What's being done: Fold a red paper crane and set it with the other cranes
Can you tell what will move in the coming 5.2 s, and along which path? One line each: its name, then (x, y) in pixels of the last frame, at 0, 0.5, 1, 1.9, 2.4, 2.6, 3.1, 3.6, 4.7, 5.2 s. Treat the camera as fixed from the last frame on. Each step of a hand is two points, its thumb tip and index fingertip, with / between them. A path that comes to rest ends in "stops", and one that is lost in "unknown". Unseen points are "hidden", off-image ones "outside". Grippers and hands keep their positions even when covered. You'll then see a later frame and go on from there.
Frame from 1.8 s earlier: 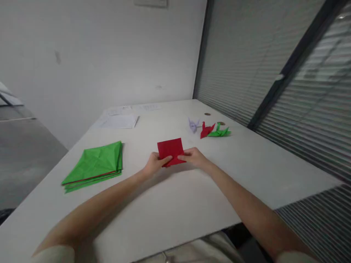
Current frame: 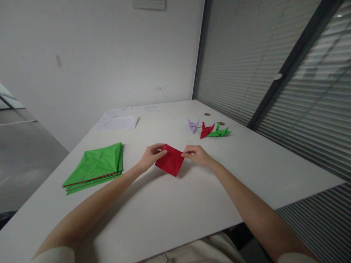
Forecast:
red folded origami paper: (170, 160) (171, 164) (173, 159) (172, 153) (175, 166) (170, 166) (176, 164) (177, 165) stops
left hand: (167, 150)/(168, 148) (168, 152)/(169, 159) (170, 156)/(171, 160) (169, 157)/(169, 157) (168, 163)/(171, 157) (167, 160)/(167, 151) (176, 181)/(180, 168) (169, 180)/(180, 179) (173, 188)/(181, 184) (173, 187)/(183, 182)
right hand: (181, 154)/(183, 158) (177, 156)/(181, 162) (180, 151)/(179, 155) (179, 151)/(183, 136) (178, 156)/(176, 152) (178, 159)/(179, 159) (183, 158)/(182, 158) (189, 163)/(184, 163) (183, 162)/(182, 163) (181, 158)/(180, 160)

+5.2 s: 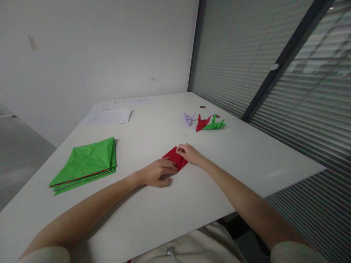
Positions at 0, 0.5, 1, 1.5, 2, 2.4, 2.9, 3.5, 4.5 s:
left hand: (170, 181)/(179, 175) (168, 173)/(181, 168) (172, 176)/(180, 175) (170, 174)/(180, 174) (170, 170)/(181, 170) (173, 172)/(181, 173) stops

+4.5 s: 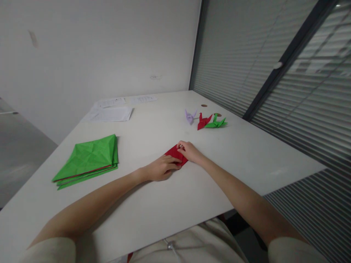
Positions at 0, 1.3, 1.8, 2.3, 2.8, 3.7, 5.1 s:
left hand: (172, 170)/(180, 171) (170, 171)/(182, 167) (170, 171)/(183, 167) (177, 171)/(181, 165) (176, 169)/(177, 159) (175, 171)/(180, 161) (175, 170)/(180, 162)
right hand: (179, 150)/(177, 150) (181, 147)/(183, 146) (184, 149)/(186, 142) (186, 142)/(183, 140) (179, 149)/(178, 151) (181, 148)/(180, 145) (180, 150)/(178, 149)

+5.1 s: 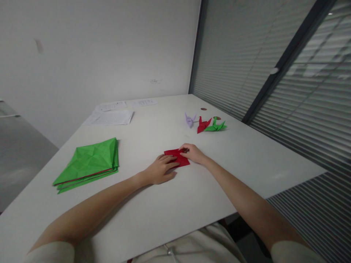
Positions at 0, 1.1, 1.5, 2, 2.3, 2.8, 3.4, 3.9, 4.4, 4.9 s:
left hand: (175, 174)/(181, 165) (174, 167)/(176, 161) (172, 168)/(174, 162) (173, 168)/(174, 161) (173, 168)/(173, 161) (173, 168)/(174, 161) (173, 168)/(174, 160) (172, 167)/(174, 160) (173, 168)/(174, 161) (173, 171)/(177, 163)
right hand: (181, 153)/(178, 152) (178, 155)/(172, 151) (178, 156)/(170, 155) (178, 157)/(171, 157) (178, 157)/(172, 158) (177, 158)/(172, 158) (181, 160)/(177, 163) (182, 160)/(179, 164) (180, 160)/(179, 163) (180, 160)/(178, 161)

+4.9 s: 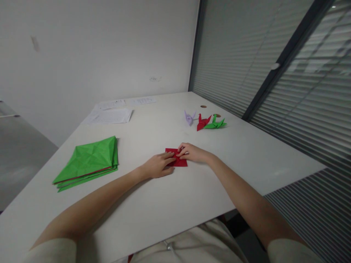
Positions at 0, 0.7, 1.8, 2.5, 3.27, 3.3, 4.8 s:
right hand: (180, 158)/(178, 159) (175, 156)/(171, 154) (177, 156)/(168, 150) (173, 152)/(169, 149) (178, 156)/(173, 157) (178, 156)/(174, 158) (180, 158)/(178, 161)

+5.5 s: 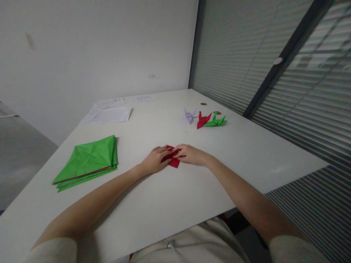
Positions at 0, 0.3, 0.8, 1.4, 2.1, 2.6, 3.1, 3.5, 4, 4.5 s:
right hand: (176, 159)/(172, 161) (177, 159)/(172, 162) (177, 159)/(173, 161) (177, 158)/(172, 162) (177, 159)/(175, 164) (177, 160)/(173, 165) (174, 155)/(171, 157) (176, 158)/(173, 152) (176, 159)/(172, 153) (175, 158)/(172, 155)

